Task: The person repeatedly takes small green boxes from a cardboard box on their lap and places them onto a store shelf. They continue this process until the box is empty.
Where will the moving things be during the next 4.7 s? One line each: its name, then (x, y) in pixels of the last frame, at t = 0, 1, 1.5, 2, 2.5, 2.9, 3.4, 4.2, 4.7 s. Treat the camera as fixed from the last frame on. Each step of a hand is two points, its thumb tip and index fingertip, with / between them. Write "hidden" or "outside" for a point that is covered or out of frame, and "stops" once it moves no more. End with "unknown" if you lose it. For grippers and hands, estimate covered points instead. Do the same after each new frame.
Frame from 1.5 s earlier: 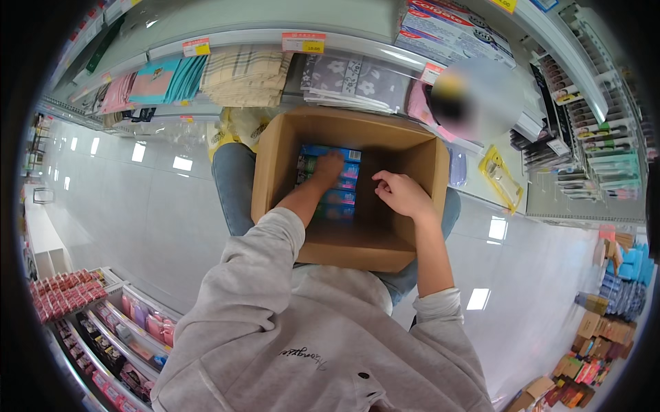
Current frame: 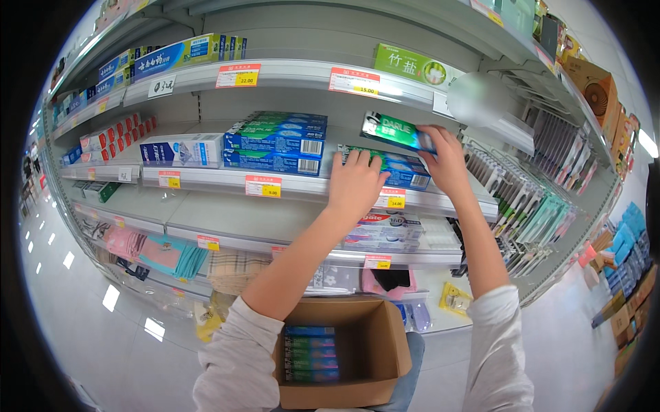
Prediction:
green and blue Darlie toothpaste box: (397, 132) (372, 148) (366, 146) stops
green and blue Darlie toothpaste box: (310, 364) (310, 364) (310, 364) (310, 364) (310, 364) (310, 364) (310, 362) (372, 299) (437, 170)
left hand: (385, 177)/(373, 165) (388, 172)/(372, 161) (383, 189)/(383, 161) (336, 288)/(342, 277) (313, 298)/(310, 295) (321, 326)/(316, 325) (318, 326)/(310, 324) (351, 314)/(363, 286) (388, 198)/(382, 165)
right hand: (422, 152)/(420, 127) (382, 146)/(378, 142) (401, 126)/(398, 116) (398, 149)/(400, 138) (325, 330)/(326, 335) (331, 365)/(327, 362) (324, 369)/(328, 363) (394, 311)/(394, 280) (456, 194)/(461, 164)

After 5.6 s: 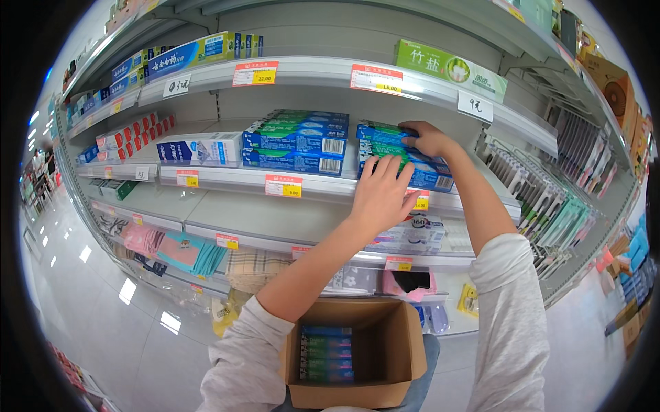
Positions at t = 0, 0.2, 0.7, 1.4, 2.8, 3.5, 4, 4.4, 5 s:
green and blue Darlie toothpaste box: (326, 331) (326, 331) (326, 331) (326, 331) (326, 331) (330, 329) (332, 333) (335, 338) (388, 296)
left hand: (414, 193)/(409, 166) (414, 193)/(407, 166) (411, 196)/(408, 166) (410, 196)/(408, 167) (342, 352)/(341, 347) (330, 351)/(331, 331) (331, 347)/(330, 334) (335, 351)/(331, 345) (360, 328)/(366, 307)
right hand: (403, 141)/(397, 122) (401, 137)/(397, 120) (404, 139)/(397, 127) (396, 140)/(393, 138) (351, 324)/(345, 321) (352, 339)/(348, 329) (353, 339)/(349, 329) (357, 337)/(352, 326) (376, 331)/(373, 307)

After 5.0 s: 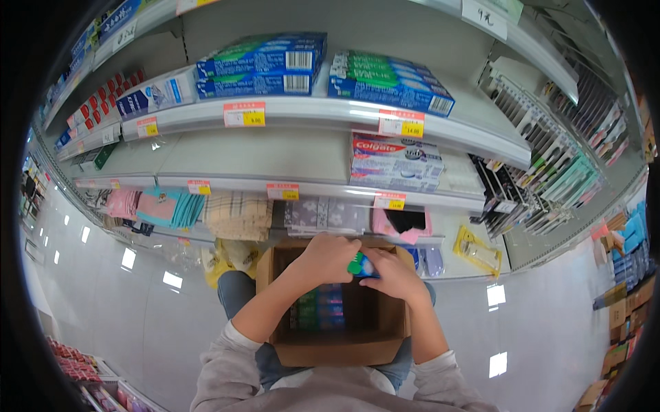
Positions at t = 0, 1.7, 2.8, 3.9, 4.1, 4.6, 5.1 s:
green and blue Darlie toothpaste box: (356, 265) (371, 54) hidden hidden hidden hidden hidden
green and blue Darlie toothpaste box: hidden (319, 324) (319, 324) (320, 323) (318, 322) (319, 313) (363, 293)
left hand: (348, 275)/(355, 251) (391, 109)/(392, 85) (336, 306)/(337, 301) (319, 325)/(320, 319) (318, 325)/(320, 319) (316, 327)/(320, 318) (355, 299)/(363, 282)
right hand: (366, 279)/(362, 251) (395, 61)/(379, 53) (355, 398)/(344, 402) (380, 389)/(373, 391) (392, 388)/(387, 389) (395, 389)/(391, 392) (387, 310)/(381, 279)

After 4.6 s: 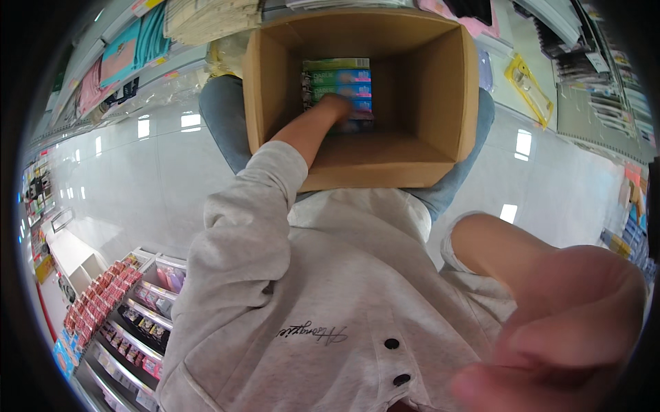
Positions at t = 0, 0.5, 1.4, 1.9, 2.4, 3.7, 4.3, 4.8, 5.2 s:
green and blue Darlie toothpaste box: (340, 111) (414, 70) hidden hidden hidden hidden hidden hidden hidden
left hand: (337, 131)/(342, 118) (394, 87)/(405, 65) unknown
right hand: (476, 314)/(470, 326) (445, 113)/(444, 57) unknown

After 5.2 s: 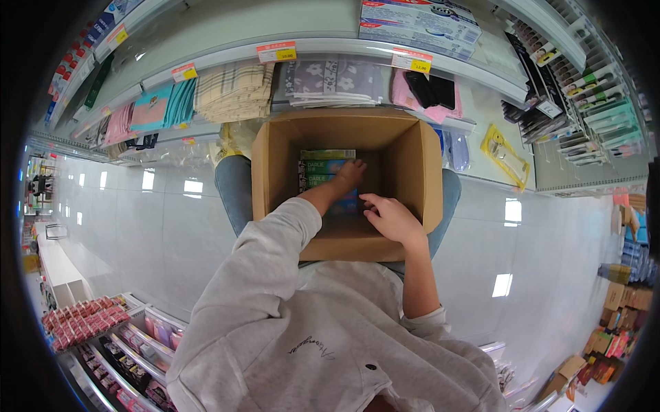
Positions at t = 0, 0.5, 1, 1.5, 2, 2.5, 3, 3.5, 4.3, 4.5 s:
green and blue Darlie toothpaste box: (328, 167) (350, 168) (446, 130) hidden hidden outside hidden hidden hidden hidden
left hand: (353, 181)/(356, 175) (369, 174)/(381, 164) (416, 176)/(446, 118) (429, 24)/outside outside outside outside (363, 175)/(359, 166) (331, 191)/(328, 181) (324, 182)/(325, 178)
right hand: (367, 212)/(363, 196) (371, 208)/(385, 178) (413, 180)/(437, 138) (492, 58)/outside unknown

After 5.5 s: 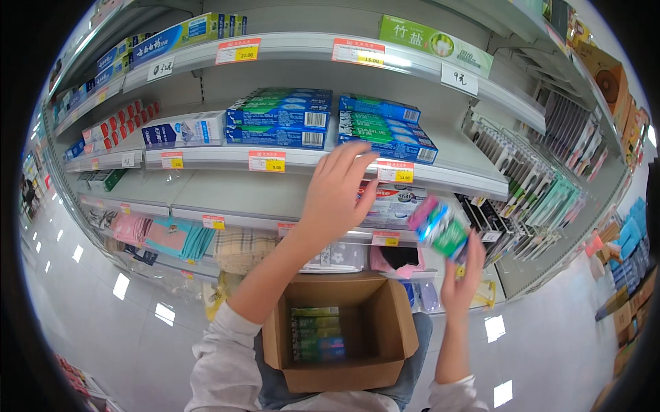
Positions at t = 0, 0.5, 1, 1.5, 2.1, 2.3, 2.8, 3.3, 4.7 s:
green and blue Darlie toothpaste box: (443, 231) (382, 106) (375, 107) (373, 109) hidden hidden hidden hidden (373, 107)
green and blue Darlie toothpaste box: (318, 343) (318, 343) (318, 343) (318, 343) (318, 343) (318, 343) (317, 345) (339, 338) (377, 120)
left hand: (374, 187)/(376, 156) (377, 169)/(377, 137) (378, 171)/(375, 138) (375, 170)/(376, 138) (380, 286)/(381, 276) (356, 326)/(350, 318) (323, 353)/(323, 344) (335, 348)/(333, 338) (370, 177)/(374, 152)
right hand: (446, 259)/(464, 232) (414, 121)/(403, 100) (393, 114)/(388, 96) (383, 110)/(380, 102) (404, 244)/(398, 239) (364, 332)/(359, 326) (352, 360)/(349, 349) (356, 356)/(357, 333) (404, 125)/(397, 111)

